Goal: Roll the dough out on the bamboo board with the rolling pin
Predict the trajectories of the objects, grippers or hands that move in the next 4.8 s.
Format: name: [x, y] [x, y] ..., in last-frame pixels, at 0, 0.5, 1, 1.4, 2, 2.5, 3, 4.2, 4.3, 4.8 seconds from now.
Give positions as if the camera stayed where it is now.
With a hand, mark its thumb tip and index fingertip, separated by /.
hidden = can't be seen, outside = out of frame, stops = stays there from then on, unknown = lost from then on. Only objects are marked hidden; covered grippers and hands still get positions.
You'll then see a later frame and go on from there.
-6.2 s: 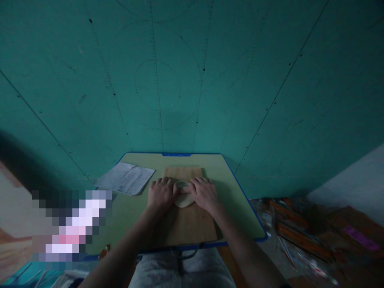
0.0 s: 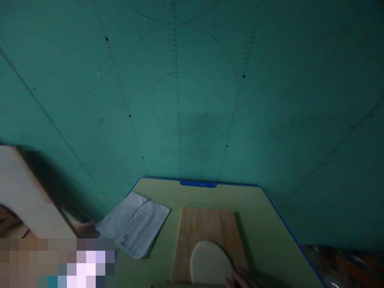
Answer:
wooden rolling pin: hidden hidden [198, 279] outside outside [206, 287] [206, 256] [207, 241] stops

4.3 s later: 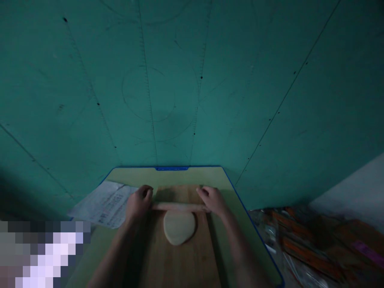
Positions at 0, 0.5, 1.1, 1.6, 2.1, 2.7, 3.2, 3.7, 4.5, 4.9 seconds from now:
wooden rolling pin: [178, 207] [178, 207] [177, 199] [178, 197] [180, 191] [184, 193] [184, 203] [183, 221] [181, 225] [181, 215]
left hand: [150, 189]/[152, 191] [150, 190]/[152, 196] [149, 190]/[152, 191] [153, 194]/[151, 202] [154, 192]/[154, 189] [156, 194]/[156, 192] [153, 203]/[154, 204] [150, 221]/[152, 226] [144, 236]/[146, 225] [146, 217]/[144, 223]
right hand: [197, 190]/[202, 200] [199, 199]/[203, 205] [202, 189]/[202, 190] [202, 189]/[202, 193] [204, 188]/[203, 187] [205, 187]/[206, 195] [203, 192]/[208, 201] [206, 211]/[208, 217] [209, 224]/[208, 224] [206, 203]/[210, 222]

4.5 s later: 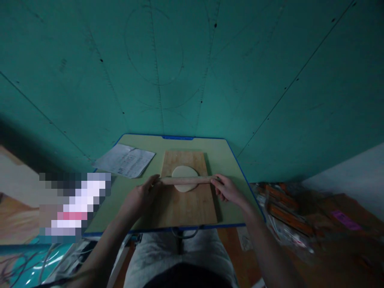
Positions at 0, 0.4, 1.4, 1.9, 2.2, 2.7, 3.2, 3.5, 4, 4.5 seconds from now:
wooden rolling pin: [187, 180] [187, 174] [186, 178] [185, 173] [185, 174] [186, 179] [186, 187] [187, 197] [185, 192] [185, 200]
left hand: [157, 185]/[157, 179] [157, 172]/[155, 178] [155, 179]/[154, 184] [157, 170]/[154, 176] [155, 174]/[155, 176] [153, 178]/[154, 185] [154, 187]/[156, 191] [157, 200]/[157, 198] [157, 197]/[156, 194] [149, 204]/[154, 195]
right hand: [210, 180]/[209, 181] [208, 166]/[211, 180] [209, 172]/[213, 183] [208, 166]/[210, 178] [208, 167]/[209, 178] [211, 173]/[210, 182] [214, 182]/[211, 190] [214, 188]/[213, 198] [212, 182]/[211, 189] [212, 192]/[210, 195]

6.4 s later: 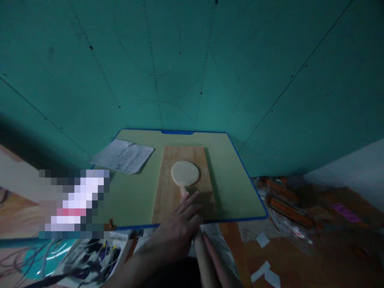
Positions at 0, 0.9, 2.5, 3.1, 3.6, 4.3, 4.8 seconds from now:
wooden rolling pin: [199, 238] [185, 244] [184, 239] [181, 238] [170, 229] [190, 234] [189, 234]
left hand: [190, 228]/[203, 225] [184, 224]/[195, 230] [189, 224]/[195, 228] [184, 224]/[190, 225] [180, 224]/[179, 220] [193, 226]/[199, 224] [186, 226]/[196, 226]

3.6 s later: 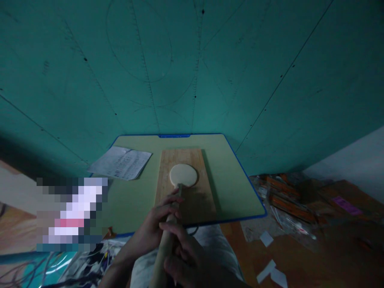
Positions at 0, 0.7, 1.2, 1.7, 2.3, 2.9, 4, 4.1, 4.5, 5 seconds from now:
wooden rolling pin: [169, 234] [190, 237] [189, 238] [188, 236] [221, 218] [227, 201] [225, 171] [226, 166] [219, 158] [215, 154]
left hand: [180, 228]/[178, 224] [193, 230]/[199, 228] [186, 230]/[196, 230] [189, 224]/[196, 225] [170, 171]/[173, 168] [180, 166]/[183, 163] [173, 165]/[177, 166] stops
right hand: [159, 273]/[158, 231] [187, 262]/[180, 240] [180, 276]/[175, 245] [184, 264]/[174, 235] [231, 238]/[222, 215] [236, 212]/[224, 196] [237, 170]/[233, 172] [236, 164]/[231, 167] [227, 153]/[223, 156] [219, 147]/[217, 151]

